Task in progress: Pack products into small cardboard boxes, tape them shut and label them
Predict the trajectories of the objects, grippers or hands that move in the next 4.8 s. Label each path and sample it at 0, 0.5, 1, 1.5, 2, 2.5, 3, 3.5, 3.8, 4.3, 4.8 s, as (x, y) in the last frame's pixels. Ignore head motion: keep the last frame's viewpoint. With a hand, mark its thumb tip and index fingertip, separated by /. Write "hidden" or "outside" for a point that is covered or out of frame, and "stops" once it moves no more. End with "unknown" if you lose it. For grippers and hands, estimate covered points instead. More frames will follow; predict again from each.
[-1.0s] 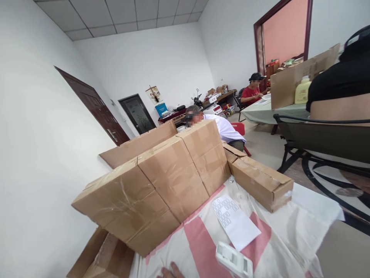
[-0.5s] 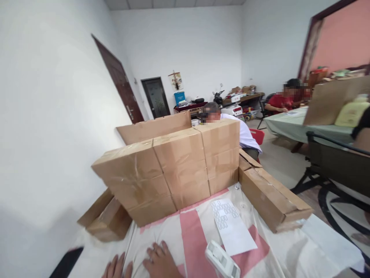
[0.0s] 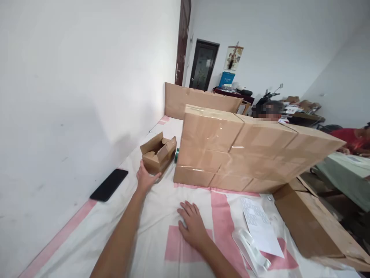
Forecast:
small cardboard box: (158, 154) (141, 149) (139, 149) (132, 147) (130, 164) outside outside outside outside (213, 277) outside
green can with blue and silver end: (176, 155) (176, 155) (180, 153) (160, 157) (139, 240) (273, 241) outside outside outside outside outside
left hand: (159, 172)/(140, 161) (151, 167)/(131, 159) (150, 167)/(130, 158) (145, 166)/(123, 159) (134, 190)/(113, 176) outside/(166, 262) outside/(168, 264) outside/(171, 265) outside/(172, 261) outside/(170, 257) outside/(170, 261)
right hand: (181, 223)/(176, 212) (163, 189)/(162, 186) (163, 161)/(167, 153) (157, 168)/(158, 152) (147, 257)/(145, 209) outside/(248, 210) outside/(260, 275) outside/(207, 253) outside/(202, 259) outside outside/(205, 261)

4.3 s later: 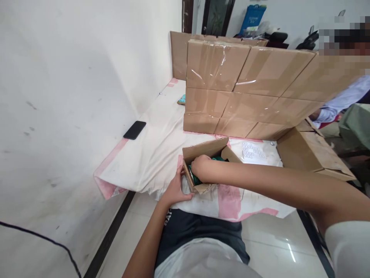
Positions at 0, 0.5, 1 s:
green can with blue and silver end: (199, 171) (202, 172) (208, 175)
right hand: (194, 182)/(189, 174) (212, 180)/(206, 167) (236, 172)/(224, 163)

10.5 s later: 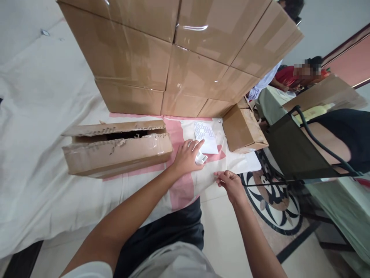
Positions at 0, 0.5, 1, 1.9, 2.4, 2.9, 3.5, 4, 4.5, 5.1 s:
small cardboard box: (119, 148) (119, 148) (119, 148) (119, 148) (119, 148) (119, 148) (119, 148) (119, 148) (119, 148) (135, 149)
strip of clear tape: (210, 170) (206, 168) (205, 168) (207, 167) (207, 168) (206, 168) (208, 169) (213, 180) (182, 150) (145, 126)
left hand: (202, 163)/(203, 141) (203, 162)/(203, 143) (205, 157)/(200, 146) (204, 157)/(202, 145) (204, 158)/(201, 143) (208, 161)/(200, 142) (205, 159)/(202, 143) (206, 159)/(202, 144) (200, 174)/(206, 165) (128, 166)/(135, 154)
right hand: (216, 173)/(229, 182) (209, 170)/(221, 178) (207, 171)/(219, 178) (208, 171)/(219, 178) (208, 170)/(218, 178) (209, 173)/(219, 181) (212, 172)/(220, 184) (218, 180)/(228, 192) (181, 146)/(208, 163) (143, 120)/(167, 132)

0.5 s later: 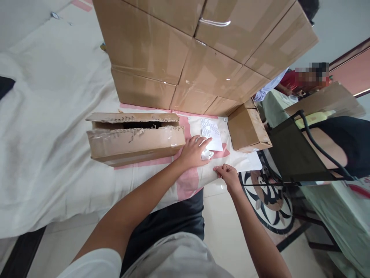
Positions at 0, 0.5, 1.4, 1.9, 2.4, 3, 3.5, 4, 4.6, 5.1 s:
small cardboard box: (136, 138) (136, 138) (136, 138) (136, 138) (136, 138) (136, 138) (136, 138) (136, 138) (153, 140) (174, 147)
strip of clear tape: (212, 164) (211, 164) (213, 164) (213, 164) (212, 165) (214, 165) (219, 176) (202, 142) (164, 118) (177, 113)
left hand: (210, 159)/(211, 139) (213, 153)/(209, 142) (212, 154)/(209, 142) (211, 154)/(209, 140) (215, 157)/(208, 139) (212, 156)/(210, 140) (213, 156)/(210, 141) (212, 168)/(218, 160) (147, 155)/(154, 144) (187, 179)/(186, 164)
right hand: (216, 166)/(227, 174) (214, 167)/(224, 175) (214, 167)/(224, 175) (214, 166)/(224, 175) (215, 169)/(224, 178) (218, 169)/(225, 180) (224, 176)/(233, 188) (204, 138)/(226, 156) (163, 112)/(184, 126) (176, 112)/(191, 121)

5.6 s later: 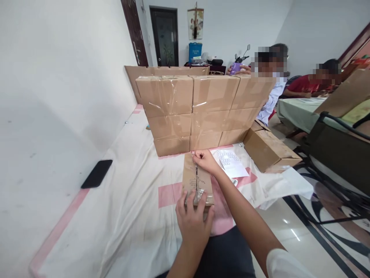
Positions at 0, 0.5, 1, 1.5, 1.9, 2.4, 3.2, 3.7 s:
small cardboard box: (197, 181) (198, 184) (199, 187) (198, 184) (192, 185) (182, 189) (185, 190) (185, 190)
strip of clear tape: (194, 156) (199, 160) (199, 157) (187, 157) (182, 165) (179, 170) (178, 173) (178, 176)
left hand: (208, 204)/(206, 192) (205, 210)/(205, 199) (211, 212)/(206, 198) (207, 205)/(207, 200) (197, 202)/(201, 199) (176, 186)/(182, 190) (175, 171)/(173, 181) (175, 176)/(171, 180)
right hand: (194, 157)/(202, 158) (199, 159)/(209, 164) (199, 157)/(209, 163) (188, 154)/(201, 159) (181, 160)/(197, 160) (176, 168)/(190, 163) (180, 172)/(190, 167) (183, 176)/(188, 170)

